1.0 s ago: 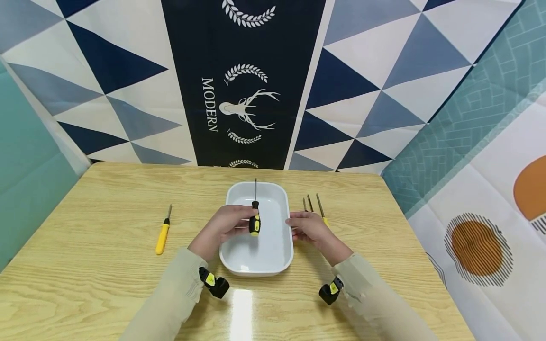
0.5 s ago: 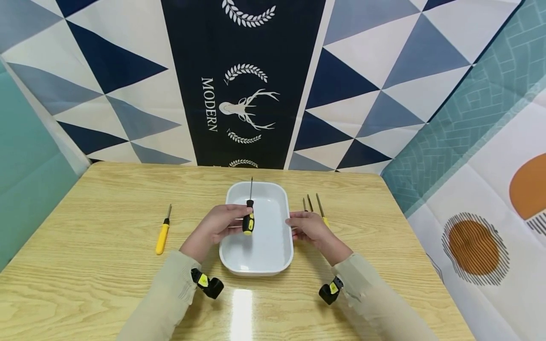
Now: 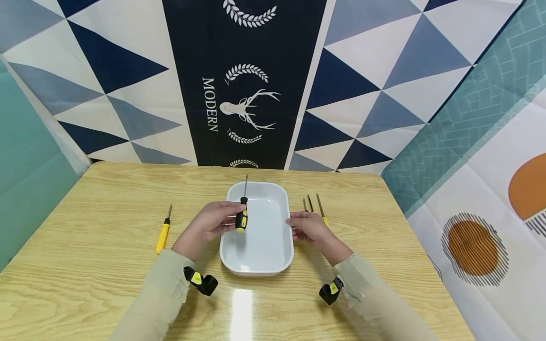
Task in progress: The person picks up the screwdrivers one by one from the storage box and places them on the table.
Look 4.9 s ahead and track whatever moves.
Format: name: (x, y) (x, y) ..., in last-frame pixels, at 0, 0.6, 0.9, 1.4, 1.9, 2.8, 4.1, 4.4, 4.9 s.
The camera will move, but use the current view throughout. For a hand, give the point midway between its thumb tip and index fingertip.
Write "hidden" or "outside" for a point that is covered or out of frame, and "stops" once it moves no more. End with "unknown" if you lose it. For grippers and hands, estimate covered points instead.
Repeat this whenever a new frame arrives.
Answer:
black and yellow screwdriver: (242, 211) (227, 210) (222, 212) (211, 216) (202, 221) (194, 225) (194, 229) stops
left hand: (253, 208) (239, 206) (232, 207) (221, 211) (212, 216) (206, 220) (204, 225) (204, 227) (200, 228)

